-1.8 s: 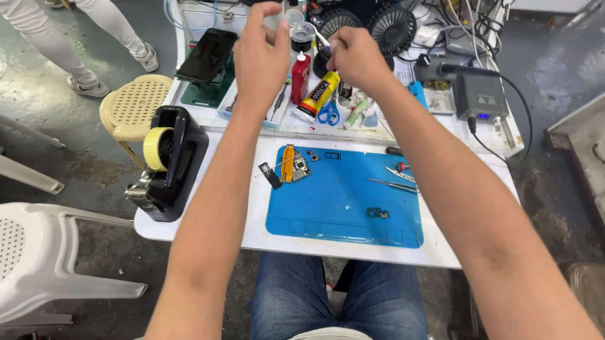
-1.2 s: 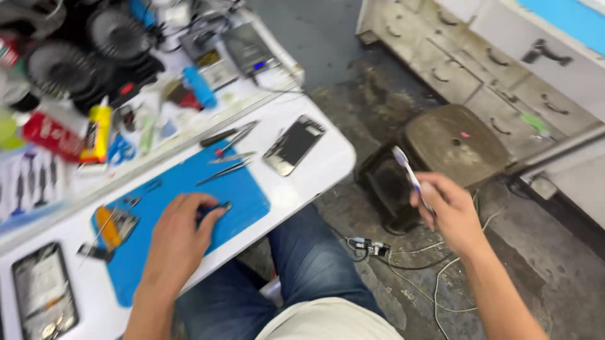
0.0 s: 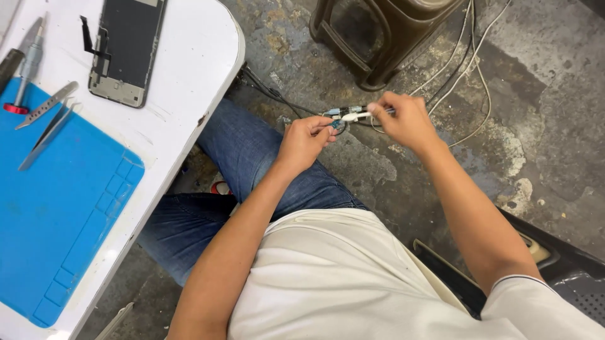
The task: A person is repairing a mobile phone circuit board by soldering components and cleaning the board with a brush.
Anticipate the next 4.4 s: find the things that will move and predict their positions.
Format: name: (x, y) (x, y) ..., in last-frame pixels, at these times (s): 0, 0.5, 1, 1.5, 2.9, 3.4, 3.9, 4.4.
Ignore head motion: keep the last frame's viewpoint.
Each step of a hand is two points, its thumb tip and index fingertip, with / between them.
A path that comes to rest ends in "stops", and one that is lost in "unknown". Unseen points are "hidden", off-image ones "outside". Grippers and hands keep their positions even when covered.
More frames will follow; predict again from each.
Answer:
white and purple toothbrush: (371, 113) (374, 114) (355, 115) (354, 102) (350, 110) (354, 107) (351, 102) (349, 107)
small green circuit board: (336, 124) (336, 125) (321, 112) (322, 112) (321, 110) (324, 116) stops
left hand: (331, 131)/(334, 123) (331, 129)/(332, 121) (319, 116)/(320, 108) (323, 119)/(326, 110) (324, 122)/(322, 111) (327, 124)/(325, 112) (328, 124)/(325, 112) (328, 124)/(328, 116)
right hand: (367, 112)/(377, 117) (372, 109)/(383, 112) (362, 106)/(360, 121) (352, 92)/(365, 100) (349, 100)/(360, 107) stops

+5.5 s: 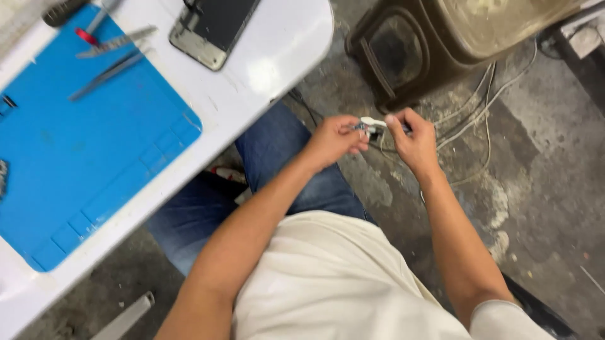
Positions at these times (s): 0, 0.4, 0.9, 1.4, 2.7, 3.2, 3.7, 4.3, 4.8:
white and purple toothbrush: (389, 125) (408, 116) (395, 117) (393, 124) (400, 121) (395, 129) (397, 125) (434, 107) (305, 151)
small green circuit board: (359, 127) (356, 120) (359, 130) (360, 134) (363, 138) (363, 138) (359, 131) (359, 131) (225, 198)
left hand: (365, 135)/(362, 125) (360, 135)/(361, 125) (359, 138)/(362, 132) (359, 140)/(364, 136) (361, 146)/(368, 145) (361, 147)/(368, 145) (361, 140)/(367, 136) (357, 137)/(363, 132) (207, 223)/(203, 197)
right hand: (389, 120)/(393, 128) (410, 117)/(415, 126) (393, 115)/(408, 121) (389, 117)/(406, 118) (393, 120)/(408, 119) (391, 122)/(404, 121) (394, 123)/(404, 127) (425, 109)/(409, 116) (264, 169)/(260, 168)

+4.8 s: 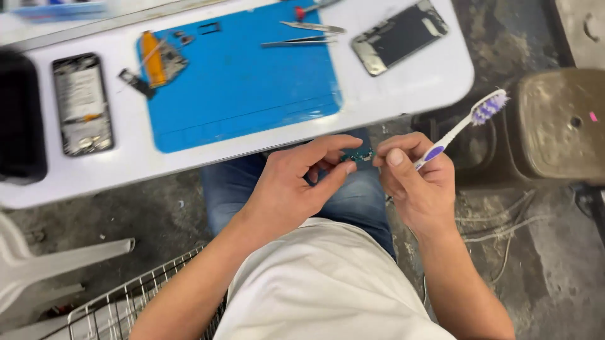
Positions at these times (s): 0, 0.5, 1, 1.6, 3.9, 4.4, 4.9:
white and purple toothbrush: (436, 151) (376, 150) (372, 159) (378, 165) hidden (293, 56) outside
small green circuit board: (357, 156) (317, 170) (314, 174) (316, 173) (214, 95) (184, 109) (161, 109)
left hand: (347, 164)/(360, 142) (298, 184)/(306, 158) (292, 186)/(302, 161) (289, 181)/(303, 158) (200, 108)/(194, 86) (172, 120)/(168, 99) (138, 118)/(135, 101)
right hand: (393, 151)/(384, 151) (337, 160)/(332, 164) (332, 172)/(329, 177) (338, 175)/(336, 179) unknown

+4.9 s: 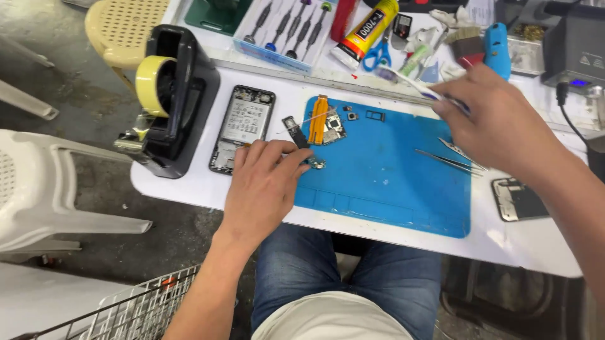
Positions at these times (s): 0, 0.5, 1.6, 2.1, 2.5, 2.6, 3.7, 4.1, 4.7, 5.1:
white and purple toothbrush: (435, 95) (461, 80) (449, 61) stops
left hand: (301, 166)/(307, 153) (307, 164)/(313, 151) (319, 169)/(321, 155) unknown
right hand: (441, 106)/(434, 87) (447, 78)/(441, 66) (377, 195)/(364, 166) (380, 162)/(368, 161) (384, 158)/(371, 156) (384, 158)/(370, 155) (379, 148)/(369, 142) stops

